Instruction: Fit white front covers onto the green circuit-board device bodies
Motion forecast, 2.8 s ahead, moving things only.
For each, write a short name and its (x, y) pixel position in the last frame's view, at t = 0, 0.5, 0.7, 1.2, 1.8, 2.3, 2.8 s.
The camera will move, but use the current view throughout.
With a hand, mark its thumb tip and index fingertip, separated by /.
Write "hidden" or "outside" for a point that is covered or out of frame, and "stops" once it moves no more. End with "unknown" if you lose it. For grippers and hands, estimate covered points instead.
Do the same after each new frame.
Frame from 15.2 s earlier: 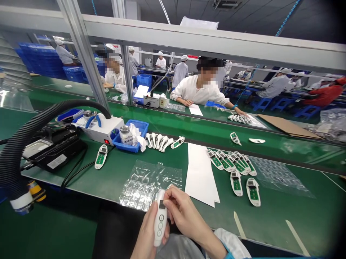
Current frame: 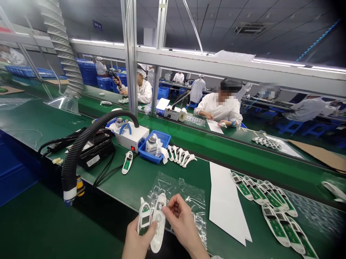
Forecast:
device body with green circuit board: (144, 219) (119, 225) (71, 242) (64, 229) (72, 225) (80, 256) (87, 251)
white front cover: (158, 223) (134, 222) (92, 218) (76, 220) (87, 223) (101, 256) (113, 248)
left hand: (159, 219)/(156, 224) (130, 220)/(130, 223) (63, 228)/(84, 224) (55, 218)/(73, 222) (64, 212)/(80, 216) (77, 238)/(96, 237) (84, 237)/(100, 227)
right hand: (164, 206)/(169, 209) (131, 215)/(129, 221) (88, 211)/(90, 219) (79, 202)/(75, 221) (90, 207)/(83, 224) (111, 237)/(94, 254) (122, 233)/(105, 247)

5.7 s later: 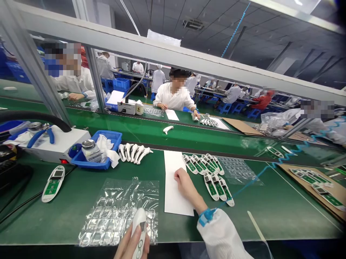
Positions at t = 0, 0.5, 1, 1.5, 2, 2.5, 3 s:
white front cover: hidden (133, 241) (131, 240) (133, 241) (133, 242) (128, 242) (129, 247)
right hand: (178, 177)/(175, 179) (169, 183)/(168, 186) (136, 221)/(136, 227) (135, 221)/(137, 226) (135, 221)/(137, 227) (136, 219)/(137, 220) (129, 224)/(129, 225)

